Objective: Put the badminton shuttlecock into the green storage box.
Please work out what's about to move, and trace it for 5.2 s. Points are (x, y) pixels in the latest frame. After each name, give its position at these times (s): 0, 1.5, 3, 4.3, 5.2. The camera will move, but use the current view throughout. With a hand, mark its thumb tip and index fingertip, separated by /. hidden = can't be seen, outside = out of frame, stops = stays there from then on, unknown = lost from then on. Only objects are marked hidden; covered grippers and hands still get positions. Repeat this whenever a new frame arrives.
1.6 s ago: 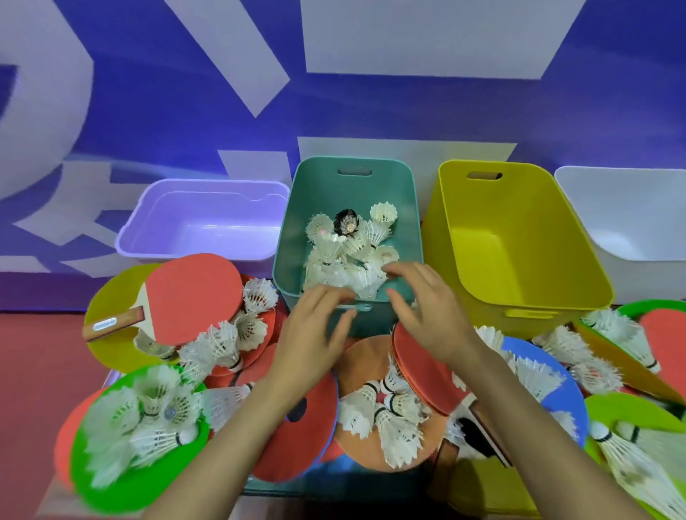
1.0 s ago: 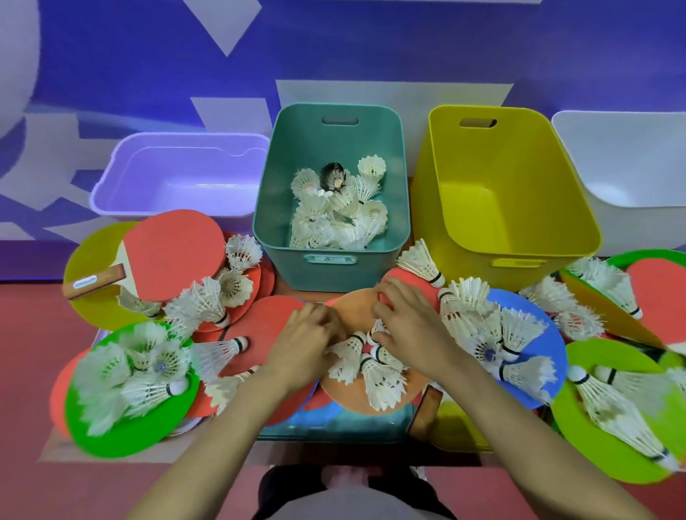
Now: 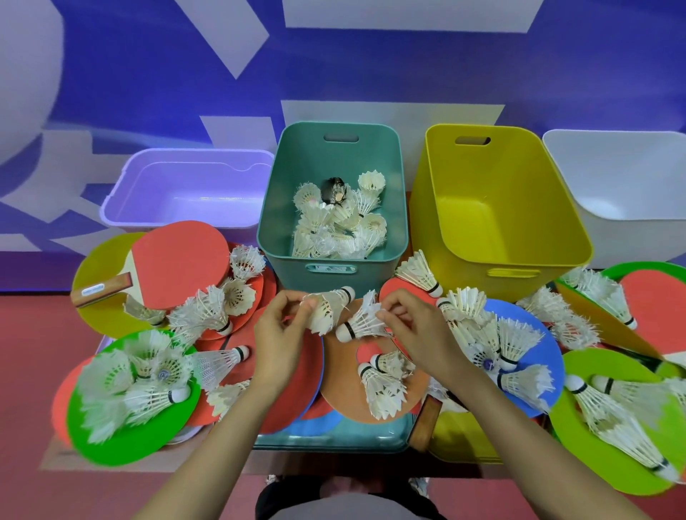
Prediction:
white feather shuttlecock: (330, 308) (320, 181) (313, 193) stops
white feather shuttlecock: (362, 319) (364, 178) (372, 203) stops
white feather shuttlecock: (418, 273) (418, 273) (418, 273) (410, 238) (306, 173)
white feather shuttlecock: (454, 317) (454, 317) (454, 317) (456, 260) (364, 171)
left hand: (313, 300)/(315, 303) (288, 182)/(304, 172) (408, 234)/(411, 224) (399, 234)/(405, 231) (302, 183)/(313, 166)
right hand: (379, 312)/(383, 314) (372, 156)/(371, 158) (433, 222)/(434, 201) (467, 238)/(450, 231) (377, 149)/(373, 152)

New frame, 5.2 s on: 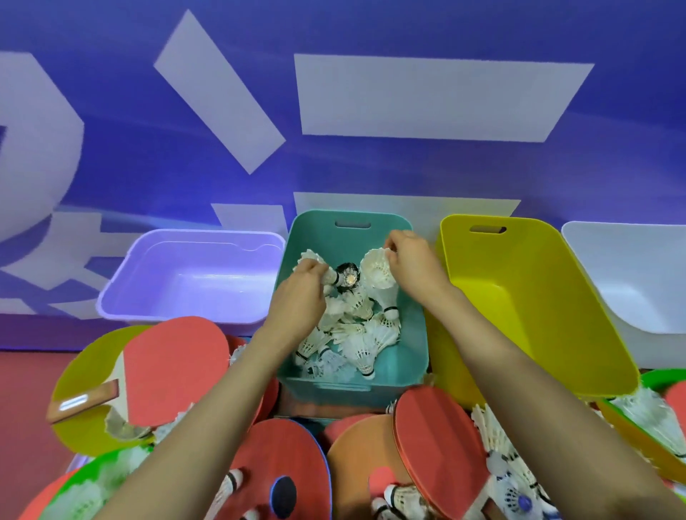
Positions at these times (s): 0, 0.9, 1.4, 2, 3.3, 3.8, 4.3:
white feather shuttlecock: (377, 268) (366, 257) (371, 256) stops
white plastic shuttlecock: (226, 488) (226, 488) (226, 488) (226, 488) (233, 482) (306, 334) (333, 323)
white feather shuttlecock: outside outside outside outside (310, 439) (378, 303) (361, 303)
left hand: (312, 284)/(325, 264) (334, 281)/(338, 284) (328, 294)/(332, 280) (221, 461)/(229, 444) (206, 463)/(192, 476) (281, 333)/(289, 313) (299, 317)/(317, 312)
right hand: (392, 248)/(388, 250) (380, 249)/(373, 241) (363, 285)/(359, 262) (265, 461)/(257, 431) (310, 417)/(301, 409) (403, 301)/(388, 292) (387, 299)/(374, 298)

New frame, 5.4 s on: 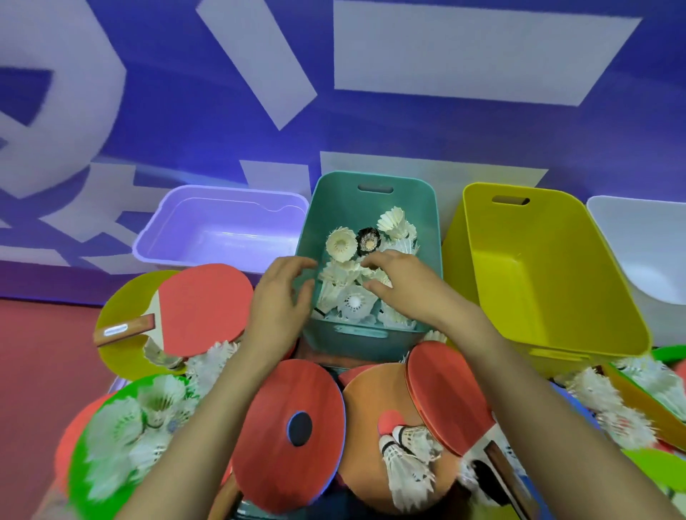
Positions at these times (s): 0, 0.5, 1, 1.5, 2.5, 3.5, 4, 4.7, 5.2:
white feather shuttlecock: (220, 359) (220, 359) (227, 375) (231, 368) (351, 267) (353, 279) hidden hidden hidden
white feather shuttlecock: (269, 311) (269, 311) (269, 311) (261, 315) (404, 243) (389, 282) hidden hidden hidden
white feather shuttlecock: (405, 472) (405, 472) (405, 472) (405, 472) (405, 472) (405, 472) (405, 472) (407, 475) (374, 442)
left hand: (307, 281)/(316, 263) (204, 373)/(205, 351) (238, 388)/(233, 377) (216, 362)/(223, 358) (342, 275)/(342, 270) (348, 266)/(353, 253) (401, 355)/(404, 340) (398, 476)/(397, 451) (359, 427)/(360, 436)
right hand: (365, 281)/(360, 262) (246, 345)/(236, 322) (268, 353)/(267, 332) (268, 341)/(255, 327) (399, 265)/(400, 248) (395, 283)/(386, 267) (435, 337)/(427, 311) (442, 445)/(414, 423) (412, 436)/(410, 437)

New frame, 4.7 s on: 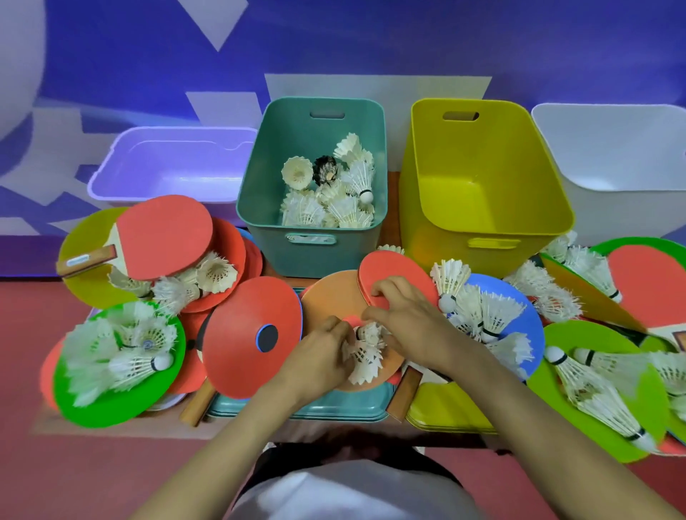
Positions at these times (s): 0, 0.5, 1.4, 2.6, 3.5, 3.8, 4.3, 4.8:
white feather shuttlecock: (363, 362) (328, 331) (300, 252) (298, 166) (289, 154) hidden hidden hidden
white feather shuttlecock: (370, 336) (364, 341) (356, 264) (325, 154) (324, 165) stops
left hand: (351, 357)/(350, 338) (311, 316)/(309, 318) (269, 255)/(279, 246) (277, 172)/(283, 163) (289, 174)/(291, 156) (228, 214)/(234, 201) (160, 305)/(159, 290) (184, 304)/(174, 311)
right hand: (388, 327)/(364, 312) (362, 324)/(361, 325) (377, 248)/(371, 245) (342, 137)/(334, 143) (328, 165)/(326, 150) (282, 198)/(277, 182) (206, 276)/(199, 259) (230, 254)/(227, 252)

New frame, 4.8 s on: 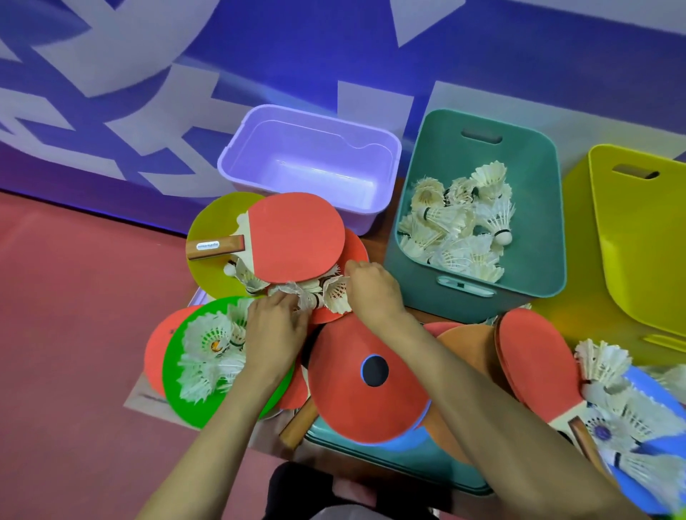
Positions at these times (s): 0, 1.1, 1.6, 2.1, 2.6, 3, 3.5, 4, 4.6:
white feather shuttlecock: (295, 297) (466, 201) (437, 173) (435, 187) (426, 197) stops
white feather shuttlecock: (336, 294) (517, 227) (505, 209) (487, 217) (488, 214) stops
white feather shuttlecock: (208, 336) (208, 336) (208, 336) (208, 336) (208, 336) (208, 336) (210, 332) (212, 328) (291, 285)
white shuttlecock with blue center: (271, 346) (271, 346) (271, 346) (271, 346) (271, 346) (271, 346) (271, 346) (271, 346) (360, 310)
left hand: (304, 317)/(294, 322) (474, 210)/(462, 209) (434, 189)/(436, 196) (425, 205)/(426, 212) (454, 220)/(458, 205) (338, 301)/(341, 284) (240, 356)/(225, 327) (216, 348)/(220, 338) (294, 315)/(301, 302)
right hand: (361, 275)/(354, 270) (559, 215)/(545, 204) (544, 203)/(529, 185) (518, 203)/(501, 190) (514, 218)/(515, 188) (406, 300)/(392, 273) (296, 355)/(287, 320) (270, 328)/(273, 311) (370, 288)/(363, 280)

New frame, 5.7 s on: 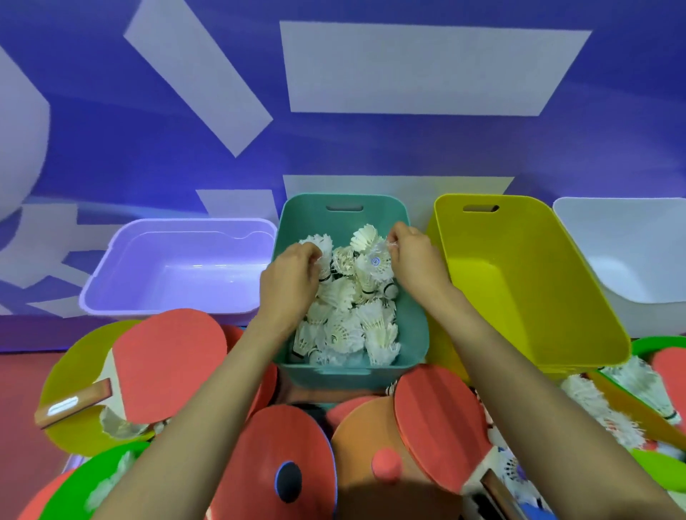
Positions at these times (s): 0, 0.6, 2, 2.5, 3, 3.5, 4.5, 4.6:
white feather shuttlecock: (316, 255) (322, 225) (314, 242) (314, 242) (314, 242) (314, 242) hidden hidden
white shuttlecock with blue center: (375, 263) (343, 237) (342, 237) (342, 237) (342, 237) (342, 237) hidden hidden
white feather shuttlecock: outside outside outside outside outside outside (246, 401) (275, 370)
white feather shuttlecock: outside outside outside outside outside outside (284, 374) (324, 332)
left hand: (312, 260)/(315, 254) (306, 224)/(314, 216) (284, 316)/(290, 301) (156, 475)/(159, 452) outside outside/(103, 505) (223, 400)/(213, 403) (249, 369)/(241, 373)
right hand: (398, 243)/(393, 238) (361, 221)/(355, 220) (355, 291)/(348, 268) (212, 471)/(205, 443) (148, 487)/(86, 473) (159, 479)/(159, 472) (312, 354)/(310, 349) (345, 324)/(342, 318)

